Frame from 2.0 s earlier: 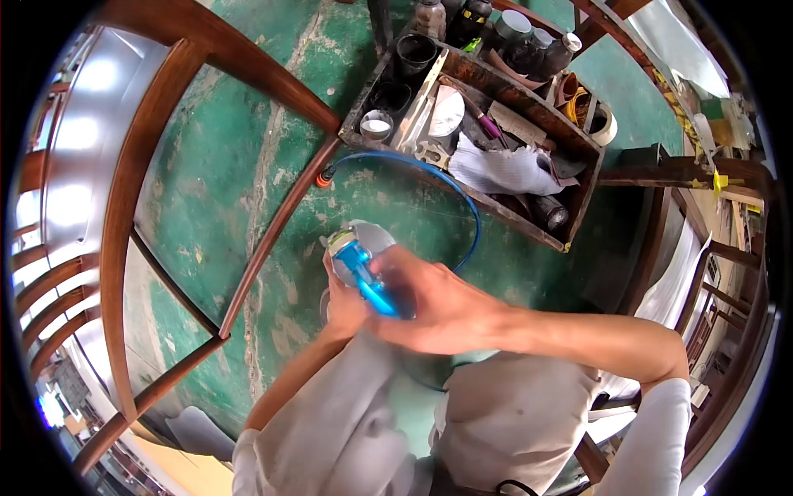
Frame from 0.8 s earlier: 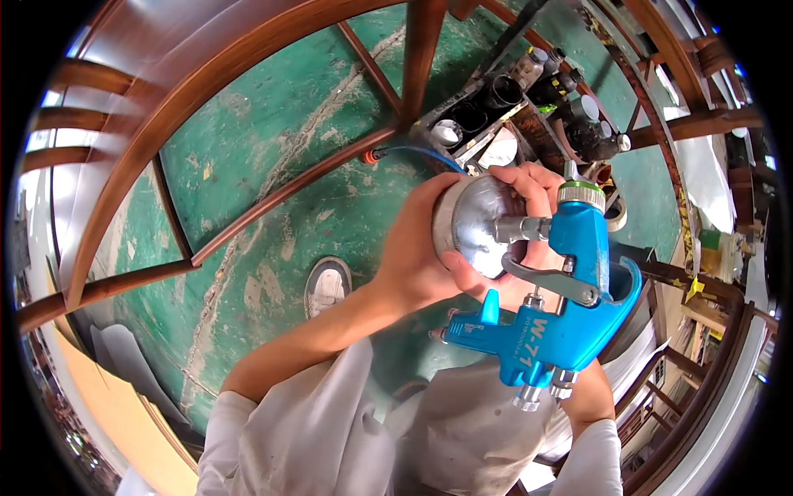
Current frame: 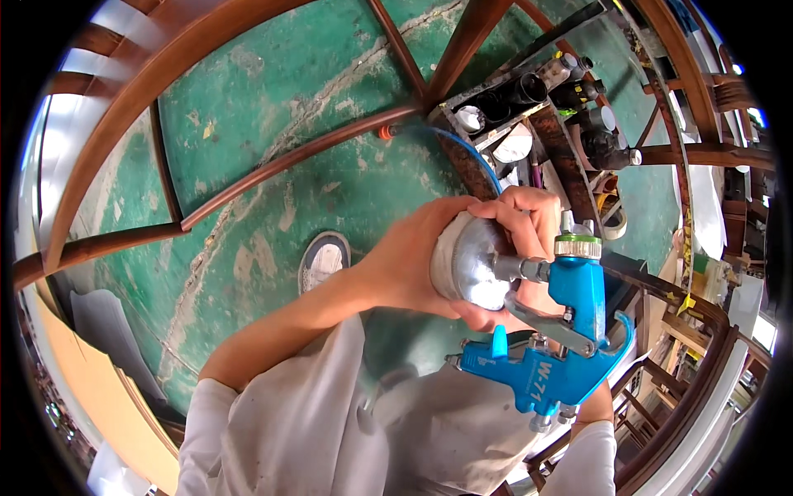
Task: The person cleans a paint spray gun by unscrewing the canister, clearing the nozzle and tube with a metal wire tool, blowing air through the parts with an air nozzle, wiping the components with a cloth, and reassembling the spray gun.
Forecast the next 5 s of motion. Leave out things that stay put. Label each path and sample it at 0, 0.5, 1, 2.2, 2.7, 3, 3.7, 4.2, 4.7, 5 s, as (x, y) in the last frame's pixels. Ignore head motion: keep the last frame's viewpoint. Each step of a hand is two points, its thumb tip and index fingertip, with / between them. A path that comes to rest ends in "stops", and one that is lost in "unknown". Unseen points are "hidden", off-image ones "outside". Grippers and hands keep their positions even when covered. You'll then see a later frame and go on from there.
blue spray gun with lid and tube: (564, 322) (554, 286) (521, 284) (529, 271) (497, 245) (458, 225) (443, 238) (435, 244) (436, 250) (436, 263)
silver metal paint canister: (449, 260) (433, 227) (431, 228) (433, 233) (421, 232) (409, 218) (411, 235) (414, 237) (412, 246) (411, 251)
left hand: (471, 310)/(471, 209) (459, 282)/(451, 168) (452, 270)/(437, 178) (451, 268)/(448, 182) (432, 270)/(445, 192) (423, 252)/(423, 190) (418, 247)/(449, 202) (426, 245)/(445, 201) (419, 257)/(444, 223) (420, 256)/(450, 224)
right hand: (456, 303)/(483, 208) (549, 301)/(557, 210) (531, 333)/(539, 233) (554, 295)/(541, 222) (503, 259)/(500, 211) (454, 238)/(458, 200) (446, 256)/(442, 216) (431, 252)/(450, 220) (435, 268)/(437, 232) (427, 270)/(448, 242)

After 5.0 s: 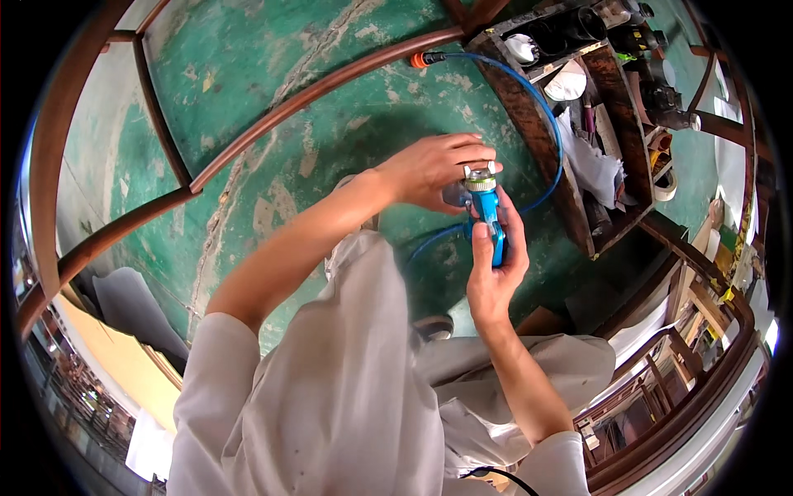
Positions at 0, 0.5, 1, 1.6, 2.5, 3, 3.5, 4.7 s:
blue spray gun with lid and tube: (486, 213) (486, 209) (453, 227) (481, 233) (497, 244) (501, 238) (495, 257) (505, 257)
silver metal paint canister: (454, 195) (454, 174) (455, 154) (456, 165) hidden hidden (481, 177) (470, 180)
left hand: (463, 200)/(499, 166) (453, 212)/(482, 191) (457, 207)/(480, 183) (458, 211)/(474, 197) (472, 245)/(513, 198) (469, 226)/(503, 203) (471, 235)/(500, 216) (481, 242)/(512, 220)
right hand: (476, 222)/(500, 189) (485, 239)/(473, 190) (426, 242)/(459, 208) (492, 252)/(473, 215) (488, 266)/(497, 241) (505, 261)/(504, 226) (497, 286)/(506, 245) (500, 279)/(507, 257)

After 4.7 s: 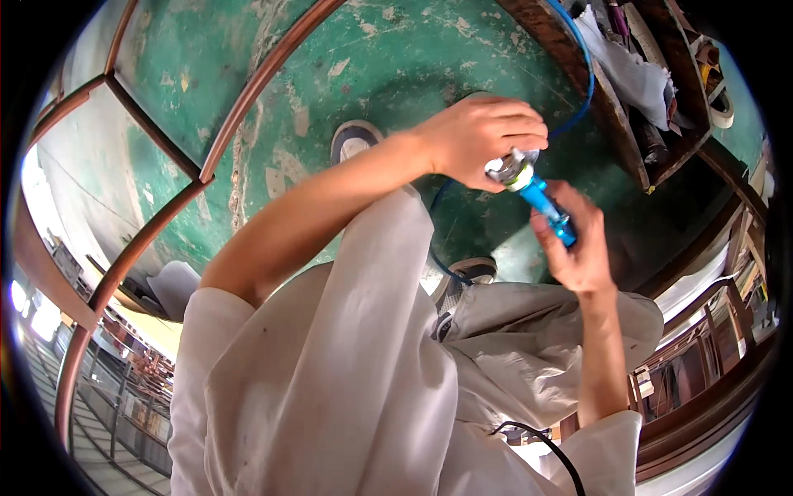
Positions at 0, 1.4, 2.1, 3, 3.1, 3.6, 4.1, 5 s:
blue spray gun with lid and tube: (535, 196) (487, 194) (586, 212) (624, 277) (626, 286) (662, 301) (481, 161) (365, 79)
silver metal paint canister: (481, 104) (511, 128) (501, 127) (496, 132) stops
white cloth: (629, 74) (629, 74) (629, 74) (629, 74) (629, 74) (629, 74) (629, 74) (605, 59)
left hand: (508, 178)/(543, 148) (504, 171)/(532, 149) (505, 182)/(512, 85) (479, 214)/(423, 204) (473, 195)/(406, 78) (423, 57)/(428, 128) (480, 231)/(467, 74) (336, 57)/(355, 44)
right hand: (531, 224)/(538, 195) (462, 210)/(494, 197) (592, 234)/(562, 216) (648, 331)/(609, 277) (650, 335)/(608, 281) (702, 360)/(645, 291) (482, 320)/(487, 187) (657, 107)/(665, 86)

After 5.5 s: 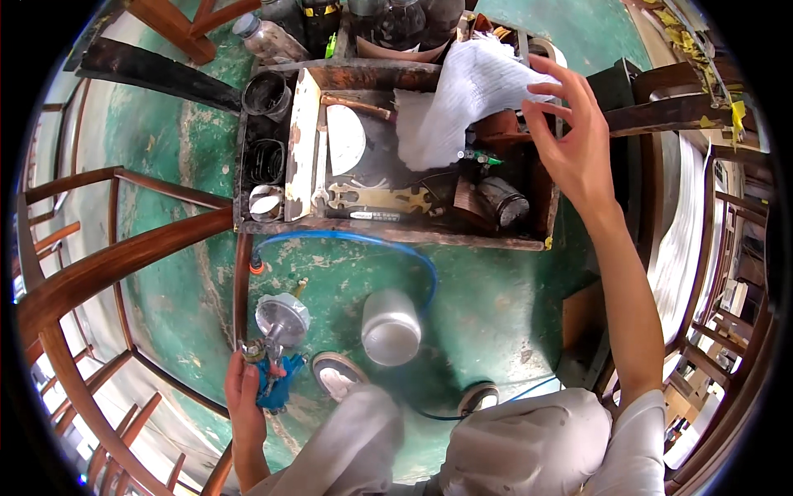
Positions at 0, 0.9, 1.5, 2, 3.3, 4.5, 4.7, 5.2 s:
blue spray gun with lid and tube: (273, 357) (267, 357) (246, 409) (274, 431) (286, 438) (292, 423) (291, 424) (284, 427)
metal wire tool: hidden hidden (337, 303) (266, 438) (270, 448) (291, 397) (289, 398) (291, 408)
left hand: (250, 364)/(257, 344) (266, 374)/(257, 353) (226, 424)/(229, 399) (237, 447)/(232, 415) (238, 448)/(241, 418) (250, 427)/(255, 408) (250, 428)/(260, 407) (248, 429)/(258, 414)
right hand: (532, 101)/(536, 60) (448, 175)/(443, 175) (347, 290)/(340, 277) (267, 442)/(265, 425) (275, 460)/(268, 434) (283, 362)/(296, 378) (280, 367)/(293, 385) (291, 374)/(295, 396)

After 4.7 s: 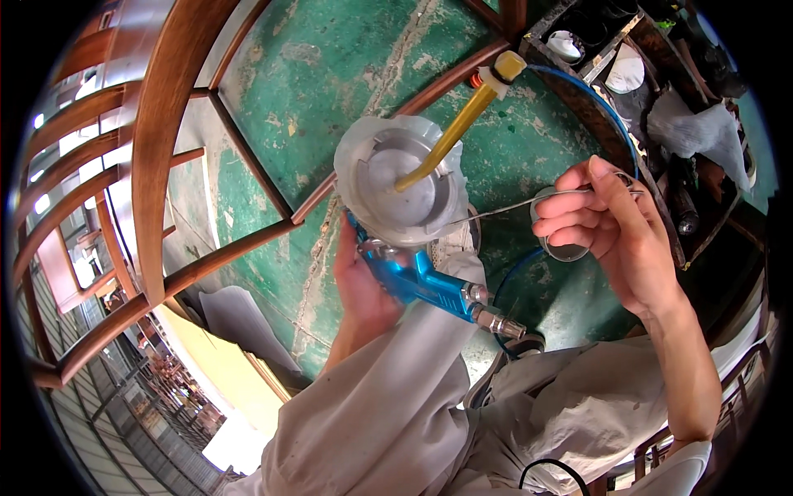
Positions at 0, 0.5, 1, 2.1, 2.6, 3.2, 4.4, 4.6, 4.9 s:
blue spray gun with lid and tube: (404, 242) (397, 240) (396, 232) (400, 230) (398, 231) (397, 232) (387, 239) (391, 238) (397, 239)
metal wire tool: (543, 197) (513, 212) (495, 216) (476, 229) (466, 233) (463, 237) (506, 217) stops
left hand: (346, 217)/(382, 201) (342, 216)/(380, 206) (336, 215)/(376, 205) (341, 214)/(377, 216) (343, 214)/(375, 211) (347, 216)/(374, 211) (317, 222)/(343, 181) (311, 221)/(345, 180) (305, 227)/(351, 181)
right hand: (601, 158)/(560, 187) (576, 175)/(536, 201) (569, 193)/(518, 210) (541, 245)/(489, 225) (531, 265)/(482, 230) (529, 265)/(479, 235) (595, 233)/(541, 208) (592, 229)/(540, 206) (589, 225)/(538, 203)

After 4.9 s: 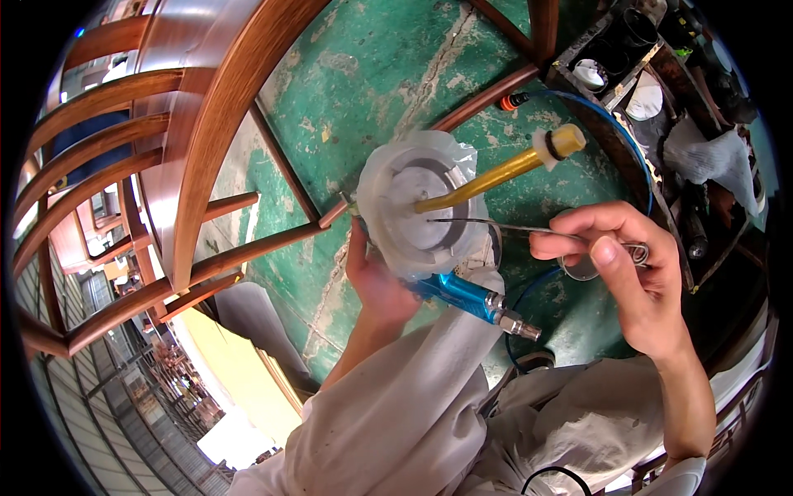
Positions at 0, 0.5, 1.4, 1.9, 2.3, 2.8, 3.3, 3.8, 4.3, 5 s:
blue spray gun with lid and tube: (428, 248) (417, 239) (420, 247) (449, 236) (452, 232) (440, 251) (457, 269) (459, 288) (465, 308) (455, 318)
metal wire tool: (535, 229) (579, 198) (545, 228) (619, 219) (626, 243) (631, 270) (634, 294) (621, 302) (584, 338) (570, 351)
left hand: (339, 229)/(389, 190) (334, 221)/(378, 183) (349, 226)/(381, 191) (361, 206)/(412, 187) (384, 192)/(425, 188) (376, 204)/(419, 201) (401, 211)/(445, 223) (411, 242)/(448, 256) (425, 258)/(445, 275) (411, 261)/(435, 286)
right hand: (604, 241)/(562, 221) (634, 208)/(606, 217) (596, 238)/(576, 239) (658, 227)/(636, 236) (669, 271)/(644, 290) (654, 305)/(640, 312) (638, 310)/(632, 304) (650, 303)/(630, 344) (615, 355)/(614, 333) (595, 380)/(591, 387)

